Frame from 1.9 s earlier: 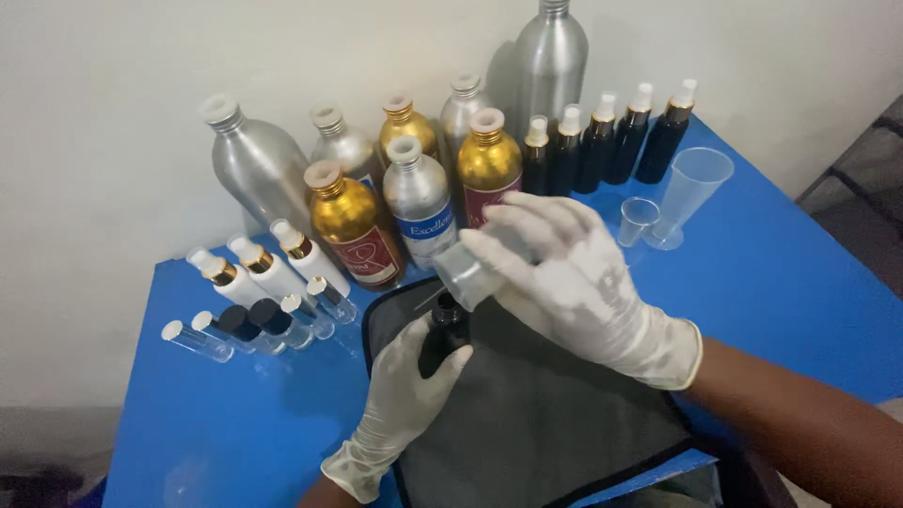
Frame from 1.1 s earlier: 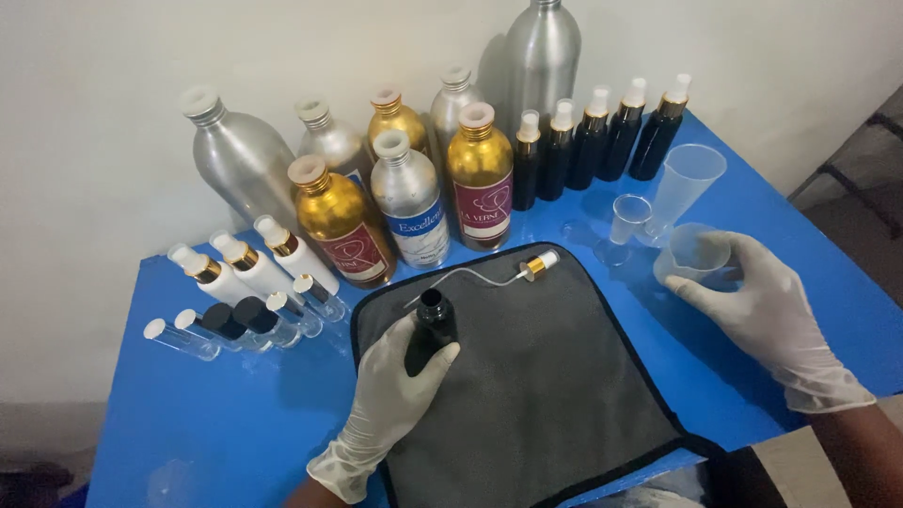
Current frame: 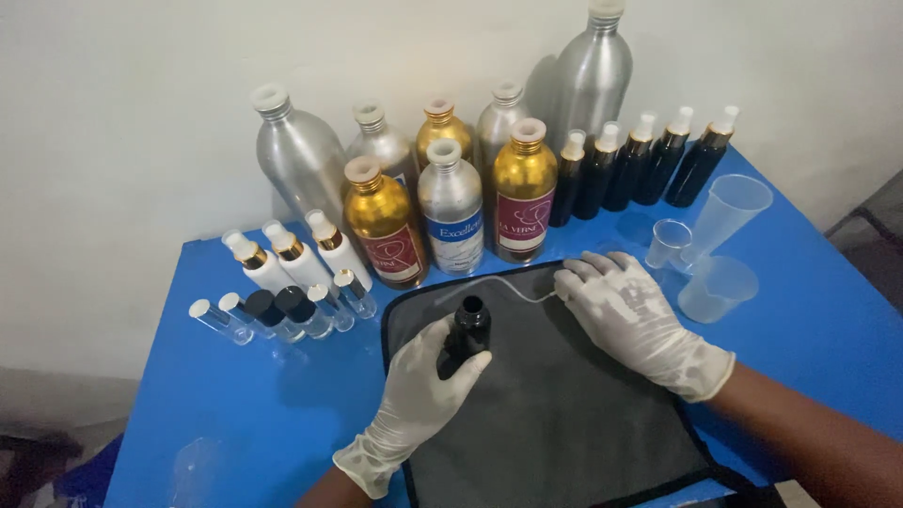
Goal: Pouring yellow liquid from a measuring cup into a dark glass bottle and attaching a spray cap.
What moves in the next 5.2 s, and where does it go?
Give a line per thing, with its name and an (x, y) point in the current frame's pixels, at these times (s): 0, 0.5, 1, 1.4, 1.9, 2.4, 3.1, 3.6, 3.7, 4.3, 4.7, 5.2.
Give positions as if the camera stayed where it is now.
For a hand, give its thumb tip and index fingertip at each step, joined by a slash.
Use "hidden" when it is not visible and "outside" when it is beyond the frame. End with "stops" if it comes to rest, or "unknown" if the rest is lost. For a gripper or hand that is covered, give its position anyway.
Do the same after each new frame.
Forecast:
dark glass bottle: (466, 334) (454, 330) (449, 327) (456, 330) (453, 334) (452, 337) (452, 337) (448, 343) stops
white and gold spray cap with dip tube: (567, 286) (664, 283) (651, 302) (629, 306) (476, 272) (465, 298) (458, 306) (455, 307) (455, 307) (455, 307) (457, 304) (459, 299)
left hand: (486, 360)/(467, 321) (477, 352)/(455, 314) (472, 344)/(446, 306) (472, 345)/(450, 303) (473, 345)/(451, 301) (475, 347)/(452, 309) (476, 345)/(453, 316) (477, 348)/(449, 317) (475, 349)/(448, 315) (475, 348)/(450, 310) (479, 348)/(453, 314) (478, 349)/(449, 308)
right hand: (568, 297)/(566, 281) (665, 307)/(664, 263) (659, 328)/(646, 295) (643, 333)/(615, 288) (508, 305)/(474, 274) (487, 307)/(461, 304) (468, 315)/(457, 308) (436, 315)/(428, 283) (463, 330)/(436, 298) (457, 323)/(452, 296) (445, 323)/(442, 288) (449, 318)/(444, 286)

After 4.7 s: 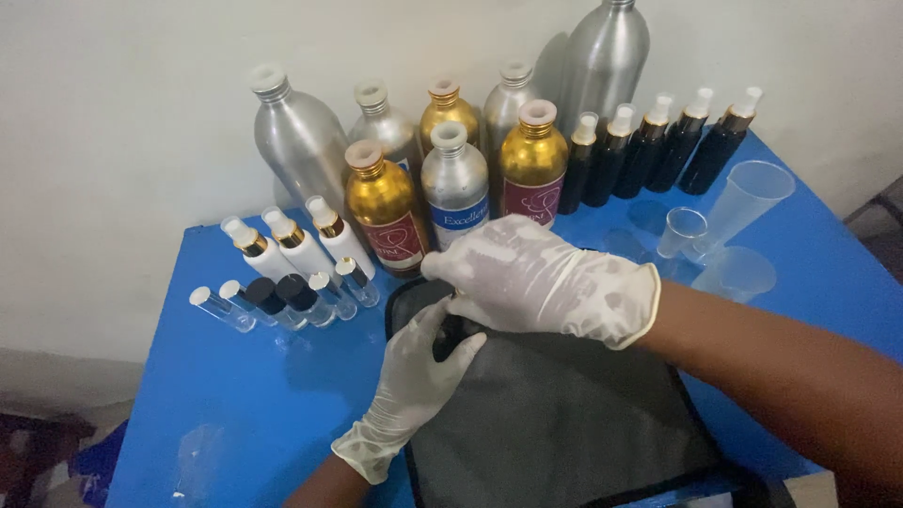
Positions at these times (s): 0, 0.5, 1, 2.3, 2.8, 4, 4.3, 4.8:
dark glass bottle: (451, 334) (451, 336) (464, 344) (488, 310) (483, 330) (481, 324) (476, 325) (479, 343)
white and gold spray cap with dip tube: (460, 293) (463, 289) (477, 298) (477, 238) (483, 258) (479, 271) stops
gray cloth with yellow underside: (547, 395) (547, 395) (547, 395) (570, 393) (543, 395) (530, 419) (529, 424) (530, 405)
left hand: (483, 339)/(457, 303) (482, 339)/(453, 296) (478, 353)/(471, 299) (482, 288)/(484, 260) (464, 297)/(486, 273) (454, 293)/(480, 284) stops
right hand: (448, 314)/(445, 276) (452, 309)/(446, 275) (466, 327)/(449, 290) (563, 306)/(568, 276) (510, 318)/(505, 275) (495, 361)/(478, 341) (496, 391)/(471, 370) (495, 337)/(487, 313)

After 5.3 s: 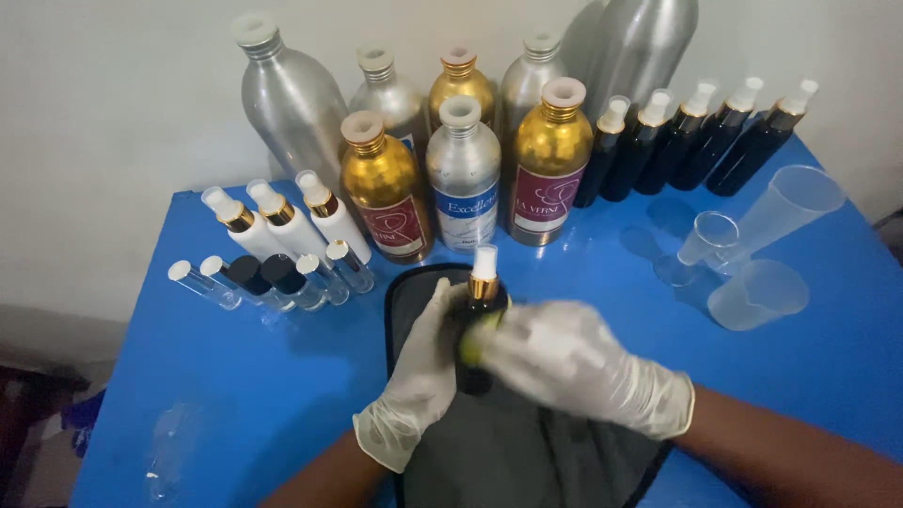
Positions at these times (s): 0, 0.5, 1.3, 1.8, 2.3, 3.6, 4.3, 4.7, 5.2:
dark glass bottle: (476, 346) (474, 329) (476, 328) (479, 346) (480, 327) (477, 337) (476, 325) (479, 340) (481, 348)
left hand: (447, 285)/(483, 284) (452, 288)/(484, 282) (451, 286)/(481, 280) (461, 294)/(487, 283) (455, 292)/(487, 285) (452, 290)/(487, 286) (451, 289)/(485, 282) (465, 299)/(487, 287) (457, 295)/(490, 286)
right hand: (491, 360)/(480, 334) (488, 402)/(467, 384) (494, 394)/(470, 381) (498, 337)/(493, 312) (495, 376)/(478, 359) (498, 354)/(487, 331) (488, 370)/(475, 355) (496, 360)/(480, 335) (500, 346)/(493, 319)

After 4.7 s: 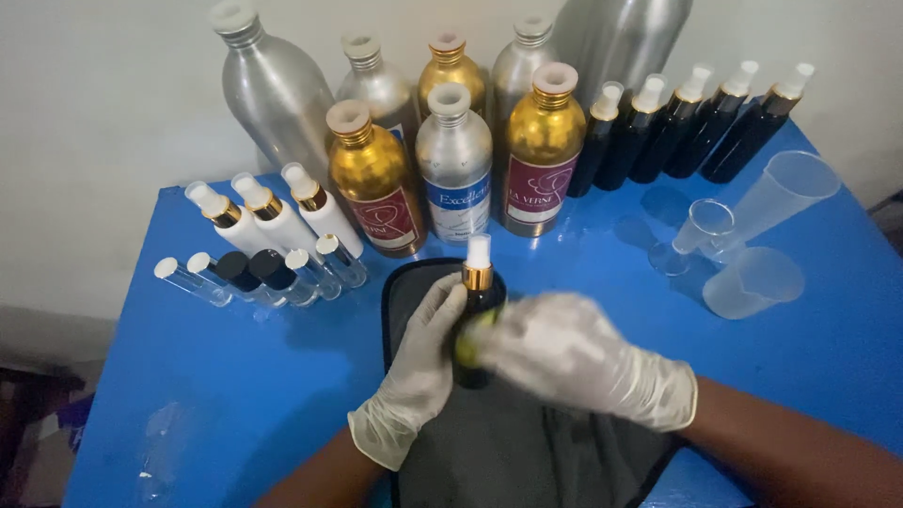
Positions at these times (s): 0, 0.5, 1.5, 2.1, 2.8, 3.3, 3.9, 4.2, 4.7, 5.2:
gray cloth with yellow underside: (525, 418) (528, 417) (523, 418) (528, 432) (525, 427) (524, 442) (526, 422) (527, 428) (527, 417) (529, 429)
right hand: (489, 355)/(473, 331) (494, 341)/(486, 314) (497, 338)/(482, 309) (495, 398)/(473, 381) (493, 373)/(473, 347) (489, 406)/(469, 386) (495, 332)/(491, 304) (486, 364)/(480, 338) (491, 331)/(487, 301) (494, 379)/(474, 363)

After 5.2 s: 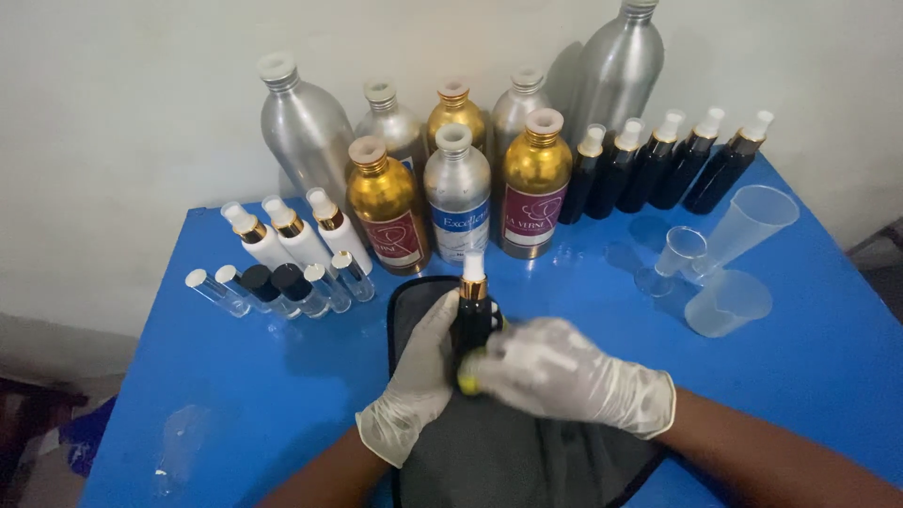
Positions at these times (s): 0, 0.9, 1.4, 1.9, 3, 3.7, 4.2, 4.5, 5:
gray cloth with yellow underside: (522, 433) (520, 426) (520, 422) (520, 436) (520, 420) stops
right hand: (489, 387)/(471, 372) (485, 358)/(473, 334) (487, 341)/(486, 317) (487, 384)/(472, 367) (488, 348)/(482, 321) (489, 344)/(489, 321) (485, 361)/(478, 336) (489, 338)/(487, 312) (485, 358)/(475, 330)

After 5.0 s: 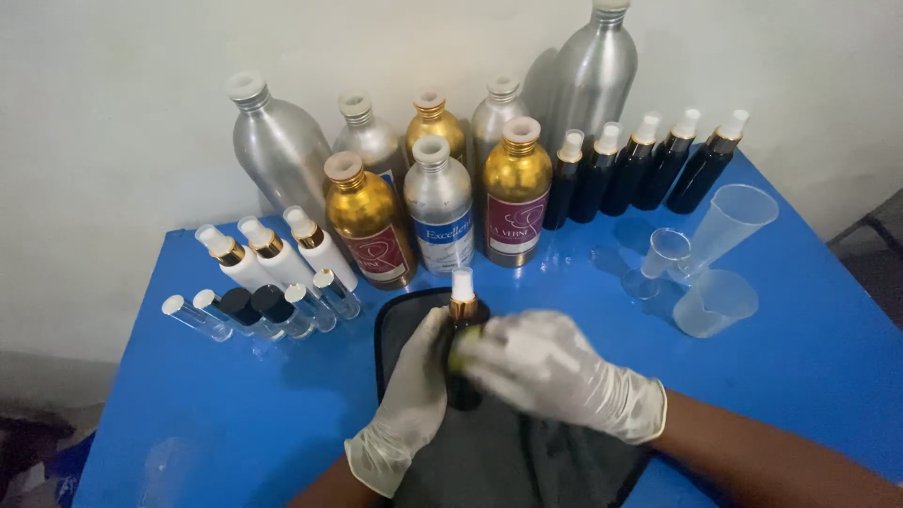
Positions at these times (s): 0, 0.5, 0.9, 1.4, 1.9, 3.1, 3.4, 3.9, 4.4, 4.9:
gray cloth with yellow underside: (511, 435) (507, 452) (510, 456) (514, 441) (511, 429) (509, 432) (512, 434) (515, 447) (512, 454) (512, 440)
right hand: (475, 372)/(464, 344) (473, 423)/(459, 407) (473, 429)/(459, 411) (499, 357)/(489, 350) (480, 360)/(473, 331) (479, 367)/(464, 342) (478, 359)/(474, 333) (486, 398)/(470, 381) (479, 422)/(460, 408) (483, 381)/(463, 366)

